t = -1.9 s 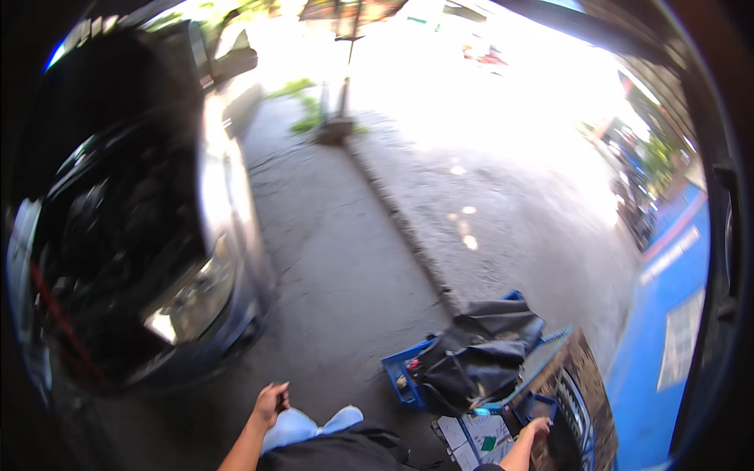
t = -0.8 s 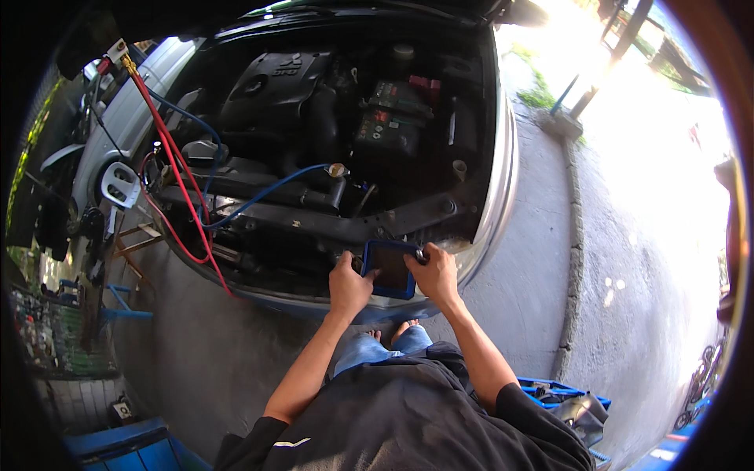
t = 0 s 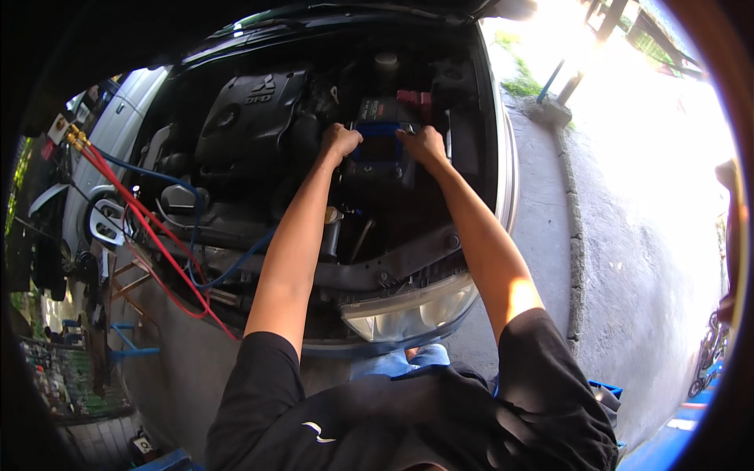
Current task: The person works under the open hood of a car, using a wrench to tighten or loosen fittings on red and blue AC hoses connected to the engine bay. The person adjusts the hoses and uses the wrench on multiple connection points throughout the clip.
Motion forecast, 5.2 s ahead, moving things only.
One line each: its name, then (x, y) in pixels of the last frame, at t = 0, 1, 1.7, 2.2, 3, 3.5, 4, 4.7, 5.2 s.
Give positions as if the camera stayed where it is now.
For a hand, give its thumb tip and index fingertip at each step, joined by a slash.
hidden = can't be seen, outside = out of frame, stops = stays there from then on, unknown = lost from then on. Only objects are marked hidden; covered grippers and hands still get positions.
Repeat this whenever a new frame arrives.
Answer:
silver offset ring wrench: (411, 132) (398, 124) (324, 325) (320, 290) (324, 303) (302, 300) (293, 298) (320, 298) (320, 298)
left hand: (358, 138)/(345, 130) (327, 265)/(320, 260) (309, 324)/(314, 323) (303, 279)/(310, 284) (310, 302)/(313, 298) (286, 306)/(285, 294) (285, 302)/(286, 291) (297, 303)/(303, 299) (300, 284)/(303, 284)
right hand: (396, 135)/(415, 141) (384, 115)/(385, 121) (323, 330)/(324, 323) (324, 296)/(324, 291) (316, 308)/(313, 312) (299, 298)/(292, 300) (302, 290)/(293, 292) (309, 292)/(311, 299) (313, 292)/(313, 294)

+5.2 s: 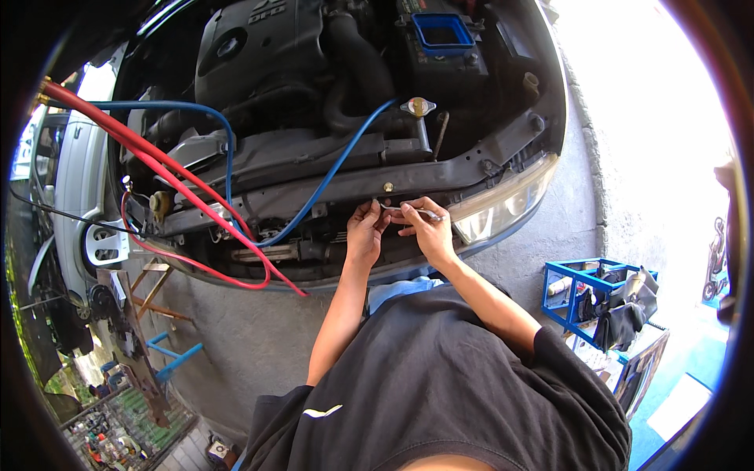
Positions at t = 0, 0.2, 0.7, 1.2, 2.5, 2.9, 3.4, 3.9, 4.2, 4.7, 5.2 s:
silver offset ring wrench: (408, 211) (409, 210) (412, 203) (410, 204) (406, 198) (418, 197) (370, 217) (452, 182) (471, 180) stops
left hand: (375, 203)/(376, 203) (372, 206)/(376, 206) (372, 199)/(375, 199) (374, 199)/(382, 198) (384, 199)/(389, 197) (383, 196)/(389, 195) (378, 199)/(391, 190) (370, 195)/(384, 196) stops
right hand: (406, 205)/(402, 207) (405, 203)/(403, 207) (418, 199)/(409, 198) (422, 202)/(414, 198) (391, 203)/(389, 200) (414, 197)/(410, 194) (363, 219)/(358, 211) (448, 160)/(444, 171) (472, 156)/(464, 166) (469, 158)/(460, 167) (465, 158)/(458, 167)

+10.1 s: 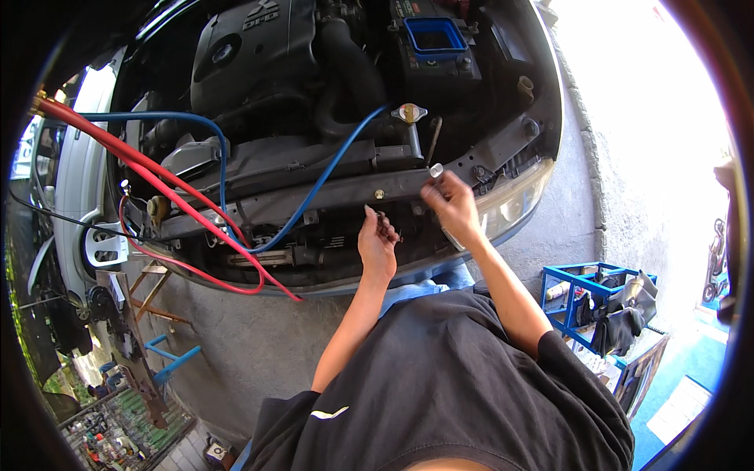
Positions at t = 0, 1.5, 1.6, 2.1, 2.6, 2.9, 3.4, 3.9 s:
silver offset ring wrench: (444, 191) (466, 69) (459, 111) (442, 180) (386, 216) (381, 211) stops
left hand: (363, 210)/(379, 216) (352, 198)/(373, 192) (353, 196)/(373, 191) (355, 195)/(371, 190) (353, 195)/(373, 194) (351, 199)/(365, 196) (350, 200)/(366, 192) (351, 196)/(367, 188)
right hand: (424, 190)/(427, 187) (453, 65)/(459, 62) (446, 105)/(453, 102) (434, 172)/(438, 168) (372, 211)/(383, 220) stops

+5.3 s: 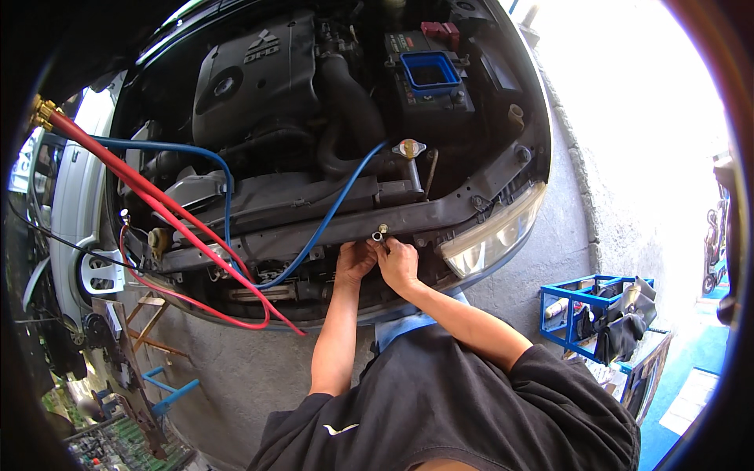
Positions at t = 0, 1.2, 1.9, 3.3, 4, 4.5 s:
left hand: (354, 231)/(366, 223) (355, 238)/(365, 228) (368, 238)/(364, 232) (358, 236)/(358, 230) (357, 250)/(352, 243) (353, 268)/(361, 265)
right hand: (371, 241)/(385, 252) (373, 242)/(384, 251) (376, 243)/(386, 252) (379, 255)/(383, 257) (374, 255)/(383, 259) (389, 230)/(399, 233)

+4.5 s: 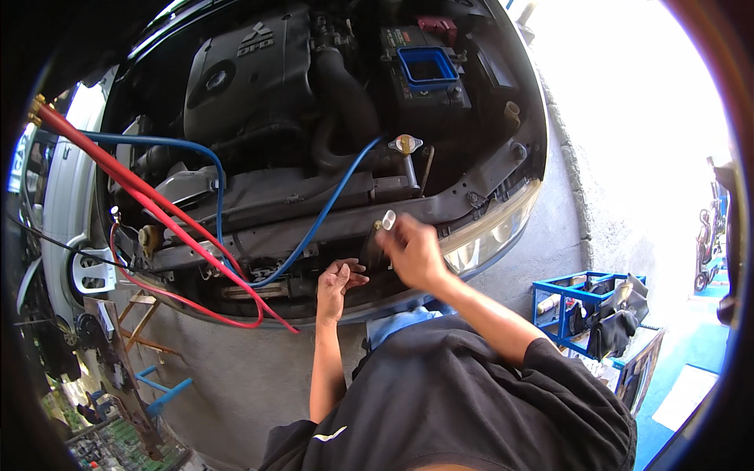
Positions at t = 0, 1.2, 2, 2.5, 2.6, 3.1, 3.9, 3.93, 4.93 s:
silver offset ring wrench: (388, 238) (368, 279) (379, 336) (456, 239) (466, 216) (430, 169) (409, 188) (410, 187) (418, 191)
left hand: (347, 265)/(355, 262) (376, 305)/(382, 297) (358, 343)/(366, 346) (420, 246)/(420, 253) (443, 246)/(441, 251) (344, 194)/(342, 201) (327, 191)/(322, 198) stops
right hand: (384, 227)/(394, 230) (349, 271)/(349, 278) (386, 343)/(379, 334) (470, 239)/(460, 234) (475, 214)/(464, 212) (443, 181)/(433, 176) (409, 191)/(407, 192) (410, 192)/(406, 191) (422, 194)/(423, 188)

